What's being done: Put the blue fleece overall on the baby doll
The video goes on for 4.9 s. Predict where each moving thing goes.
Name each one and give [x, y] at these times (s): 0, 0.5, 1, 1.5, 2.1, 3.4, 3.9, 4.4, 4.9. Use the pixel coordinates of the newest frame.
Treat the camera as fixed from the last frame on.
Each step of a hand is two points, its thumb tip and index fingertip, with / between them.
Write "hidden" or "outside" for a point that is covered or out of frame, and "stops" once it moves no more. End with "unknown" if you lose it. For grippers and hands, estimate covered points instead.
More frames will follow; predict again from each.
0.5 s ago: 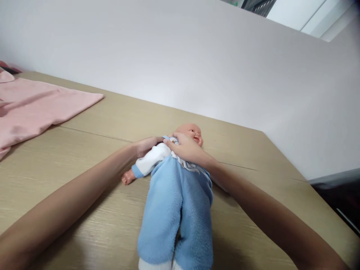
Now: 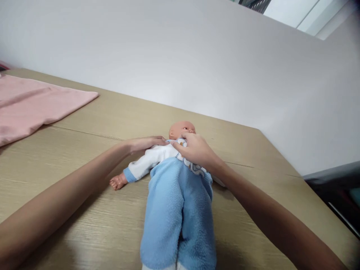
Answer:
blue fleece overall: [180, 194] [181, 194] [181, 194] [179, 196] [180, 196] [186, 198] [181, 196] [187, 196] [188, 196]
right hand: [171, 142]/[178, 147] [198, 165]/[196, 167] [227, 188]/[226, 173] [233, 181]/[240, 172] [212, 178]/[218, 176] unknown

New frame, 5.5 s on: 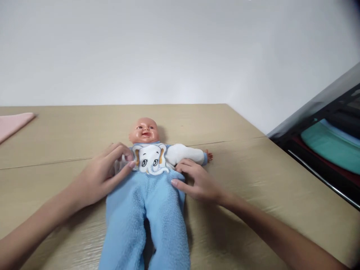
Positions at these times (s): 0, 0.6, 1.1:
left hand: [133, 164]/[134, 162] [115, 176]/[116, 176] [180, 166]/[176, 157]
right hand: [171, 184]/[180, 181] [177, 164]/[177, 167] [189, 163]/[192, 163]

